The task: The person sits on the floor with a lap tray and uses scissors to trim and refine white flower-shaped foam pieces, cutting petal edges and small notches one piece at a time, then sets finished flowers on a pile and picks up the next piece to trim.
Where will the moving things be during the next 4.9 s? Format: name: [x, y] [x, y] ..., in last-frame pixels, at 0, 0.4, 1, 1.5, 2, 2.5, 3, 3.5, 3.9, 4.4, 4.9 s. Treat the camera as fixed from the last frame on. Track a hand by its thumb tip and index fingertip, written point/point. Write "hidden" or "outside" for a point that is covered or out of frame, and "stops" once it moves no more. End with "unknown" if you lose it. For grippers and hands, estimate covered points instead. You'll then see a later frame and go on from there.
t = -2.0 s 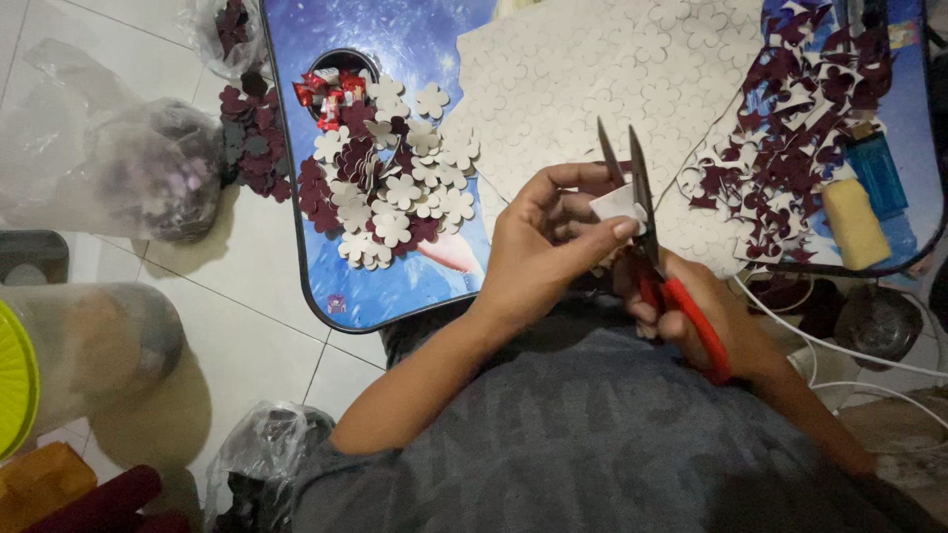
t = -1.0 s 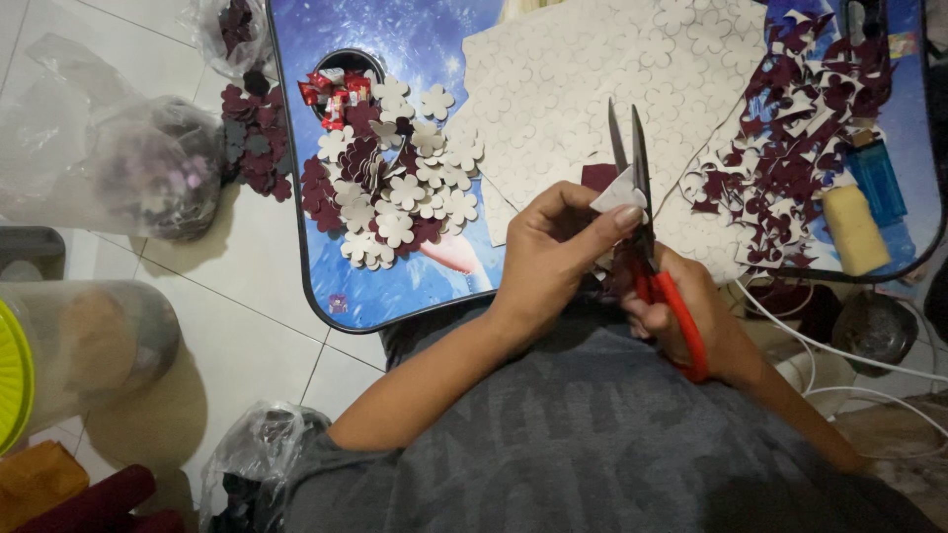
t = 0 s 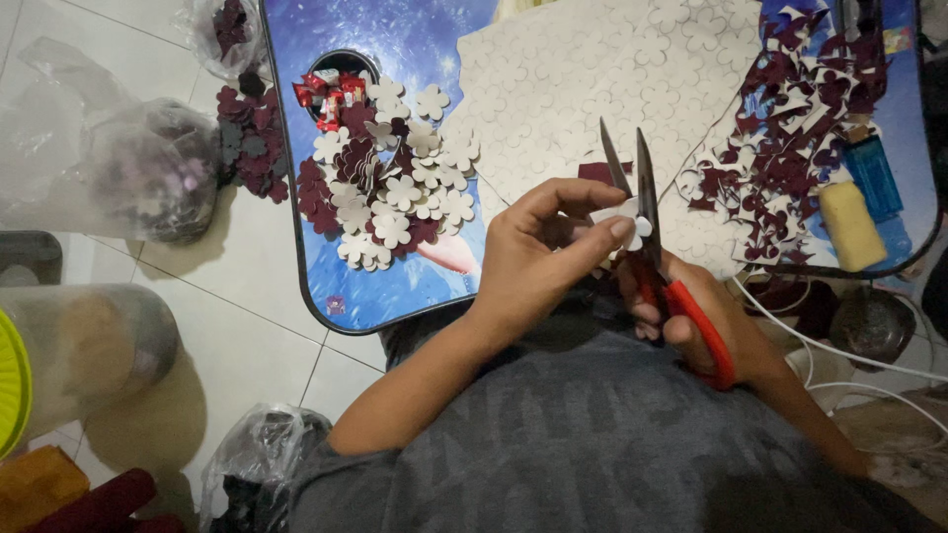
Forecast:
small white foam flower: [624, 222] [610, 225] [587, 216] [596, 189] [610, 207] [604, 204] [588, 202] [582, 197] [582, 196] [609, 209] [625, 207]
left hand: [618, 230]/[618, 198] [603, 219]/[599, 180] [577, 209]/[563, 169] [591, 206]/[568, 152] [609, 225]/[588, 165] [593, 215]/[573, 155] [582, 201]/[555, 142] [575, 198]/[539, 141] [574, 199]/[548, 152] [603, 219]/[588, 181] [624, 226]/[610, 233]
right hand: [681, 318]/[631, 294] [663, 321]/[641, 305] [671, 332]/[649, 319] [663, 322]/[638, 300] [674, 323]/[630, 291] [671, 327]/[639, 301] [661, 332]/[649, 313] [655, 336]/[654, 318] [639, 329]/[655, 316] [675, 318]/[629, 302] [677, 313]/[631, 296]

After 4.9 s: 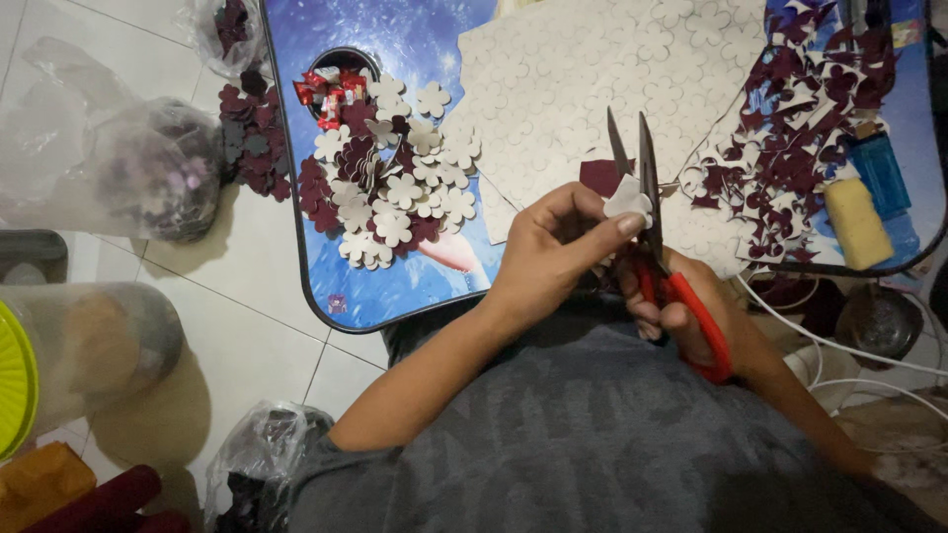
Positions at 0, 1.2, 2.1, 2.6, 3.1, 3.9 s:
small white foam flower: [628, 204] [638, 221] [608, 216] [592, 206] [608, 207] [596, 202]
left hand: [627, 224]/[612, 231] [624, 226]/[625, 197] [590, 208]/[586, 176] [560, 177]/[552, 149] [613, 220]/[590, 157] [590, 209]/[562, 138]
right hand: [680, 311]/[634, 294] [690, 321]/[624, 276] [676, 313]/[645, 304] [655, 314]/[646, 305] [674, 322]/[628, 288] [675, 319]/[645, 306]

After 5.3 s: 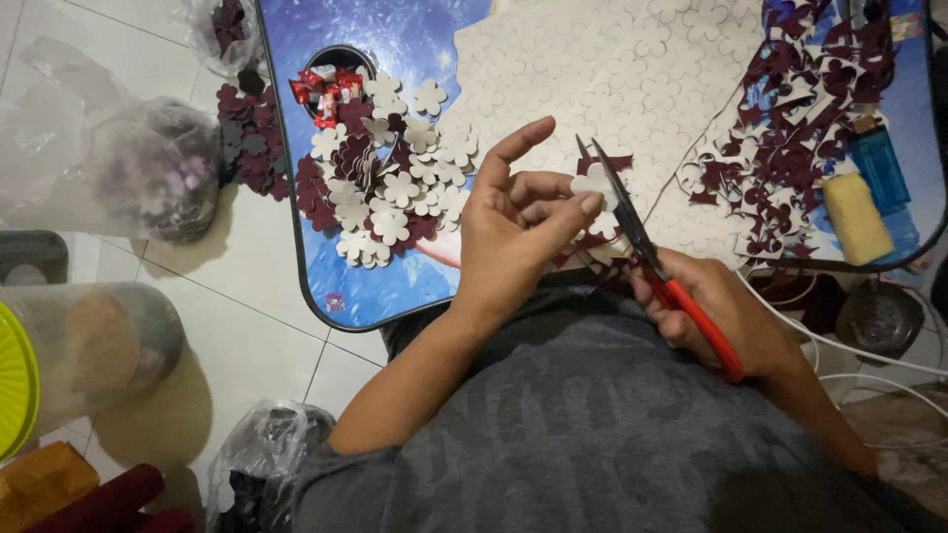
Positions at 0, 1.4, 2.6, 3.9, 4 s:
small white foam flower: [595, 192] [598, 203] [624, 199] [610, 234] [607, 237]
left hand: [588, 205]/[547, 131] [596, 206]/[571, 137] [633, 222]/[607, 159] [598, 238]/[567, 132] [591, 238]/[562, 130]
right hand: [673, 318]/[643, 301] [664, 312]/[632, 300] [650, 301]/[640, 293] [675, 334]/[654, 312] [675, 336]/[657, 316]

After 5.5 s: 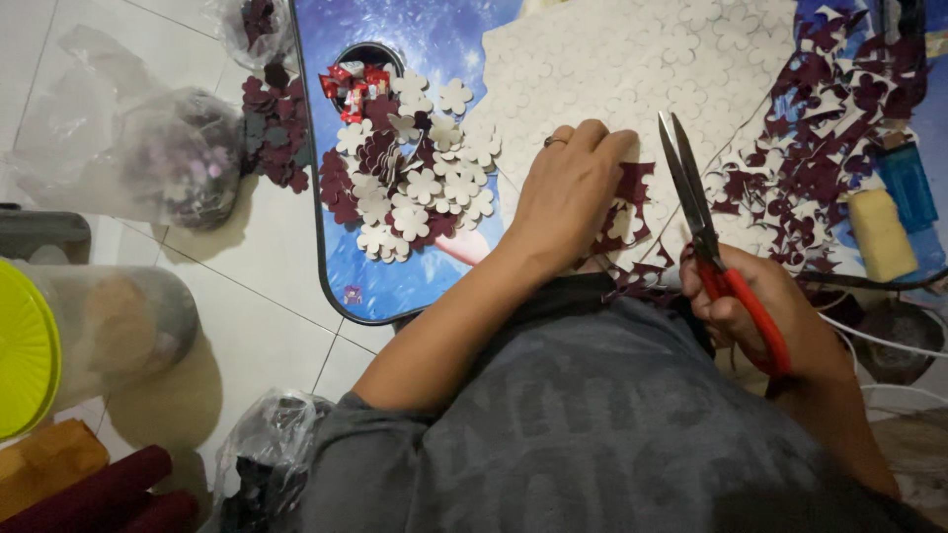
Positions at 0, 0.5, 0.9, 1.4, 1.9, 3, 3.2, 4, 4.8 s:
red-handled scissors: [705, 244] [686, 241] [673, 245] [670, 245] [672, 246] [701, 245] [694, 245] [680, 247] [676, 249]
maroon and white foam piece: [631, 182] [631, 182] [605, 112] [611, 116] [622, 130] [678, 178] [671, 179] [644, 176] [643, 187]
left hand: [612, 172]/[630, 142] [613, 174]/[617, 155] [566, 95]/[563, 55] [582, 127]/[543, 62] [612, 167]/[590, 109] [670, 207]/[654, 169] [666, 205]/[649, 168] [646, 200]/[629, 152] [646, 212]/[626, 158]
right hand: [713, 301]/[690, 294] [692, 300]/[674, 294] [681, 312]/[660, 292] [686, 313]/[652, 288] [662, 301]/[650, 275] [719, 321]/[653, 244] [705, 322]/[651, 243] [682, 317]/[655, 293] [691, 324]/[649, 293]

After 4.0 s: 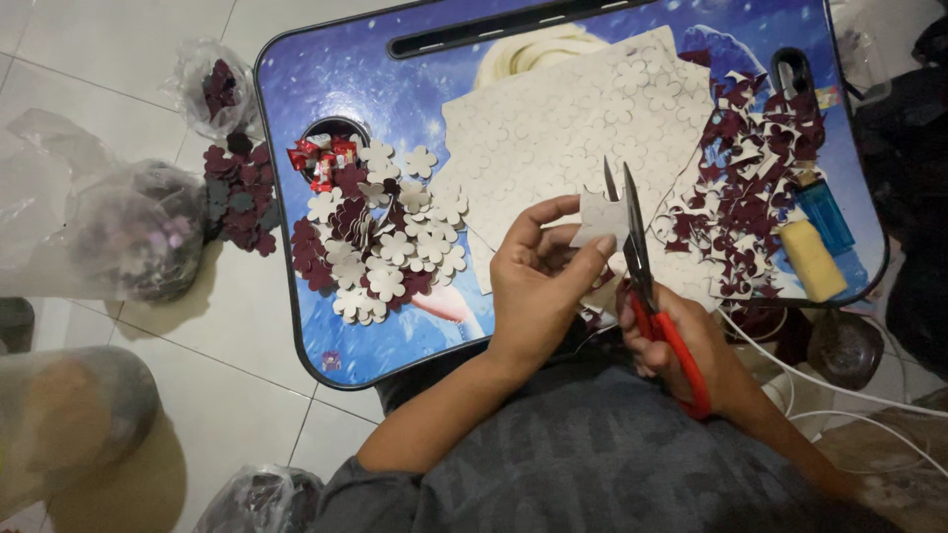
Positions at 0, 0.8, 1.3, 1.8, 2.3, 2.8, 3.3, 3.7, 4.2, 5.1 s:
red-handled scissors: [641, 281] [639, 285] [636, 291] [635, 298] [638, 290] [645, 290] [646, 294] [645, 297] [660, 304] [652, 303]
maroon and white foam piece: [601, 221] [602, 230] [594, 228] [589, 232] [604, 239] [621, 243] [624, 253] [621, 258] [638, 285] [618, 268]
left hand: [605, 242]/[585, 199] [607, 253]/[583, 205] [594, 247]/[565, 196] [582, 239]/[552, 188] [600, 257]/[579, 206] [609, 252]/[606, 231] [620, 266]/[610, 251] [621, 269]/[612, 261] [636, 278]/[624, 248] [611, 270]/[589, 217]
right hand: [653, 349]/[625, 326] [662, 356]/[619, 327] [654, 349]/[635, 338] [632, 354]/[641, 346] [653, 350]/[624, 331] [663, 354]/[628, 330] [673, 362]/[631, 331] [666, 360]/[638, 336] [699, 375]/[635, 332] [693, 368]/[636, 348]

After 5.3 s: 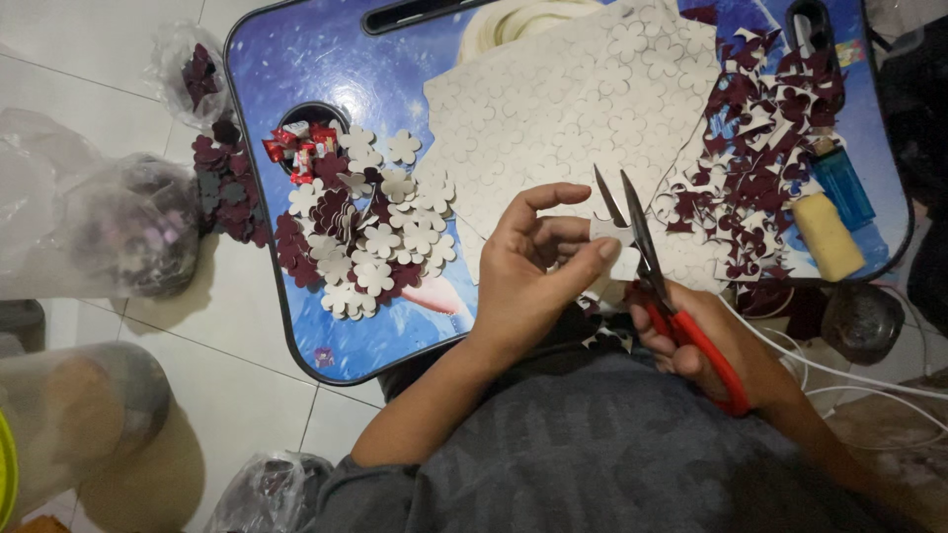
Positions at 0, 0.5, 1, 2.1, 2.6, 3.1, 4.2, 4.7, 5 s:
maroon and white foam piece: [615, 247] [600, 240] [596, 220] [596, 231] [598, 214] [606, 230] [594, 222] [619, 238] [632, 237]
left hand: [607, 249]/[583, 194] [588, 238]/[566, 185] [591, 233]/[559, 181] [598, 241]/[567, 175] [588, 225]/[547, 166] [608, 241]/[579, 182] [586, 227]/[552, 170] [614, 252]/[594, 198] [637, 261]/[624, 233]
right hand: [690, 348]/[643, 329] [685, 353]/[648, 332] [666, 344]/[644, 324] [683, 349]/[648, 329] [680, 341]/[645, 326] [694, 349]/[636, 326] [676, 358]/[658, 343] [697, 346]/[633, 323] [695, 345]/[639, 327]

